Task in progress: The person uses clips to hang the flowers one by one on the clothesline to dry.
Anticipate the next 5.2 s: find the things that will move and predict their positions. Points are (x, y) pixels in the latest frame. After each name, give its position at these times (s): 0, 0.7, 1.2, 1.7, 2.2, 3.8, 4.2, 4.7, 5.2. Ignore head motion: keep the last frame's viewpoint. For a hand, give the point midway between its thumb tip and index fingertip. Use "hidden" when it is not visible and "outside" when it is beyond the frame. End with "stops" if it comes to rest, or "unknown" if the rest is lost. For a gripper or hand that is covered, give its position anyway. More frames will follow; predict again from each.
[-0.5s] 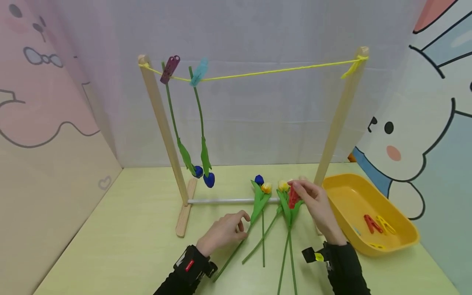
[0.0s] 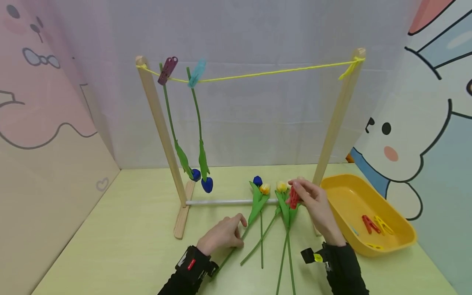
red clothespin: (294, 197) (293, 198) (272, 208) hidden hidden (266, 173) (265, 144) (254, 114) hidden
yellow tulip: (249, 225) (248, 218) (252, 212) (253, 214) (251, 207) (231, 161) (232, 150) (231, 139) hidden
left hand: (244, 237) (244, 227) (247, 215) (255, 214) (252, 209) (235, 168) (236, 157) (236, 145) unknown
right hand: (290, 185) (287, 187) (257, 205) (255, 208) (249, 216) (262, 175) (259, 146) (248, 117) unknown

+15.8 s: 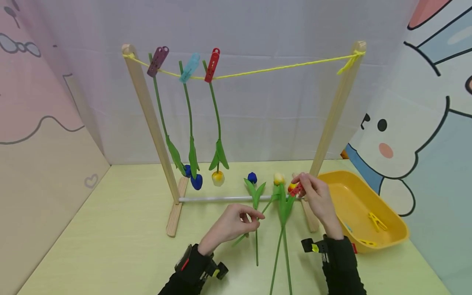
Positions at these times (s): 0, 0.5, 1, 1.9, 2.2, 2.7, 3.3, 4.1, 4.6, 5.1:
red clothespin: (296, 190) (287, 211) (284, 208) (292, 204) (294, 201) (298, 196) (297, 192) (302, 184) (311, 179) (301, 148)
white tulip: (268, 206) (270, 203) (268, 201) (252, 200) (248, 195) (241, 180) (239, 179) (233, 184) (229, 185) (236, 168)
yellow tulip: (285, 228) (287, 227) (277, 227) (275, 235) stops
left hand: (260, 223) (263, 224) (261, 224) (252, 213) (250, 205) (242, 194) (238, 190) (228, 187) (228, 180) (238, 159)
right hand: (296, 180) (280, 201) (277, 199) (285, 196) (287, 192) (294, 187) (299, 182) (305, 175) (314, 167) (311, 139)

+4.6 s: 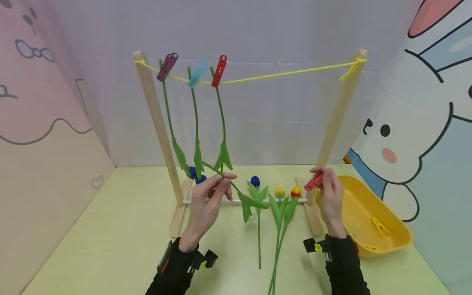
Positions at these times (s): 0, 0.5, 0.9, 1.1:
red clothespin: (314, 182) (304, 151) (298, 122) hidden
white tulip: (234, 186) (241, 169) (244, 153) hidden
left hand: (232, 182) (243, 161) (248, 145) unknown
right hand: (317, 171) (314, 142) (305, 113) unknown

